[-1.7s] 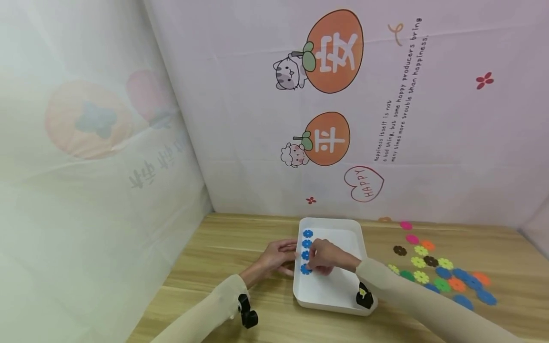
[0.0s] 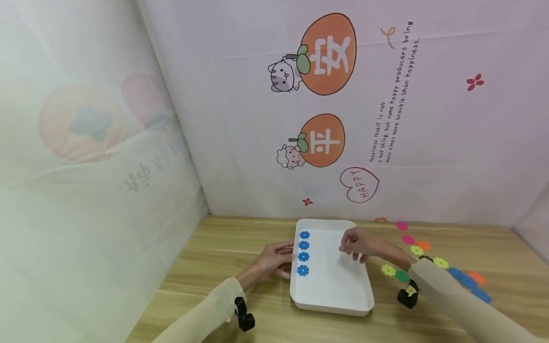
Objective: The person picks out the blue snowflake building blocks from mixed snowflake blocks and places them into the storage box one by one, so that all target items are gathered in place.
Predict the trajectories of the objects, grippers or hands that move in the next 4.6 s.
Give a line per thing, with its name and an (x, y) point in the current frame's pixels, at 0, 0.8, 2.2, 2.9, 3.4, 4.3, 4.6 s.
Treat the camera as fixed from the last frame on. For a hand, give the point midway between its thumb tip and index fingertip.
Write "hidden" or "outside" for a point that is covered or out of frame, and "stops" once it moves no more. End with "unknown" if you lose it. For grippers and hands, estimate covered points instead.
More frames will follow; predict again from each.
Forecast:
blue snowflake block: (428, 288) (428, 288) (405, 266) (400, 256) (384, 244) (345, 236) (333, 242)
right hand: (347, 250) (410, 268) (413, 266) (407, 254) (393, 244) (355, 236) (343, 241)

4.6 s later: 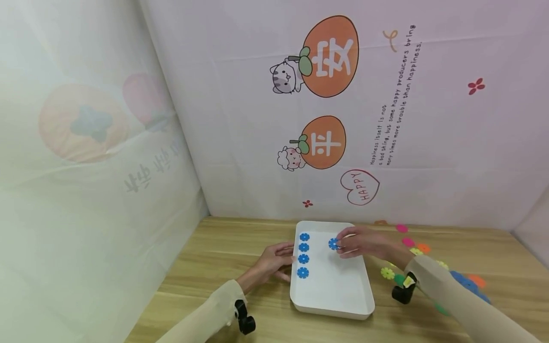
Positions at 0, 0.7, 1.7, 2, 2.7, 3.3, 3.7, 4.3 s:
blue snowflake block: (334, 244) (313, 268) (304, 286) stops
right hand: (344, 243) (320, 264) (311, 282) (310, 283) (310, 281) (319, 272) (335, 263) (366, 251)

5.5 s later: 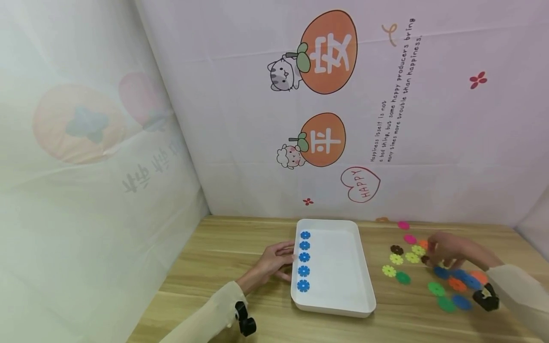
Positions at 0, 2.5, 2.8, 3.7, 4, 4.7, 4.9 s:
blue snowflake block: (442, 272) (428, 268) (410, 262) (364, 247) (346, 250) (316, 280) (312, 289)

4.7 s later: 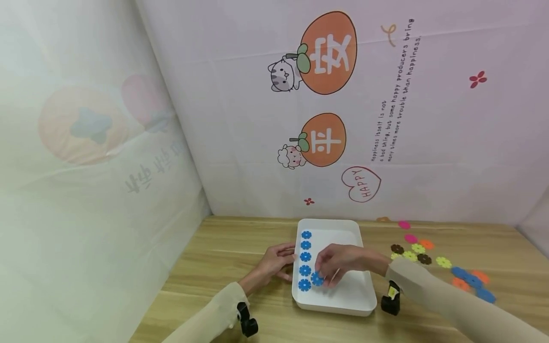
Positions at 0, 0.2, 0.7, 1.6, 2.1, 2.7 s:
blue snowflake block: (317, 279) (312, 288) (306, 297) stops
right hand: (324, 274) (319, 281) (311, 293) (314, 284) (324, 276) (344, 262)

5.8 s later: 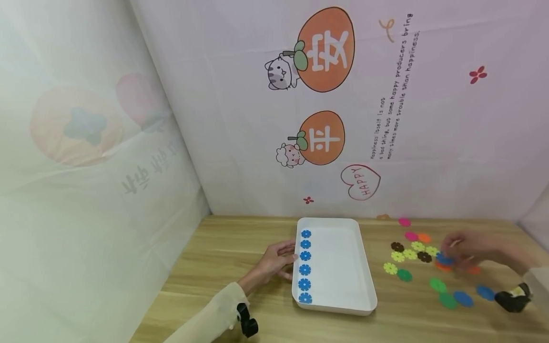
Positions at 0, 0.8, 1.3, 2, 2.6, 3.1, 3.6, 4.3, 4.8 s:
blue snowflake block: hidden (385, 239) (358, 232) (335, 228) (322, 233) (319, 234) stops

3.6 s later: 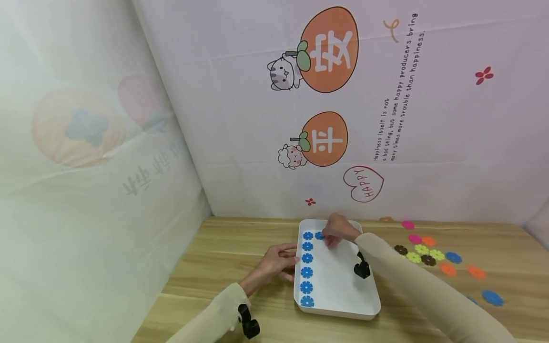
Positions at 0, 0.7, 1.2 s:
right hand: (329, 234) (332, 229) (347, 230)

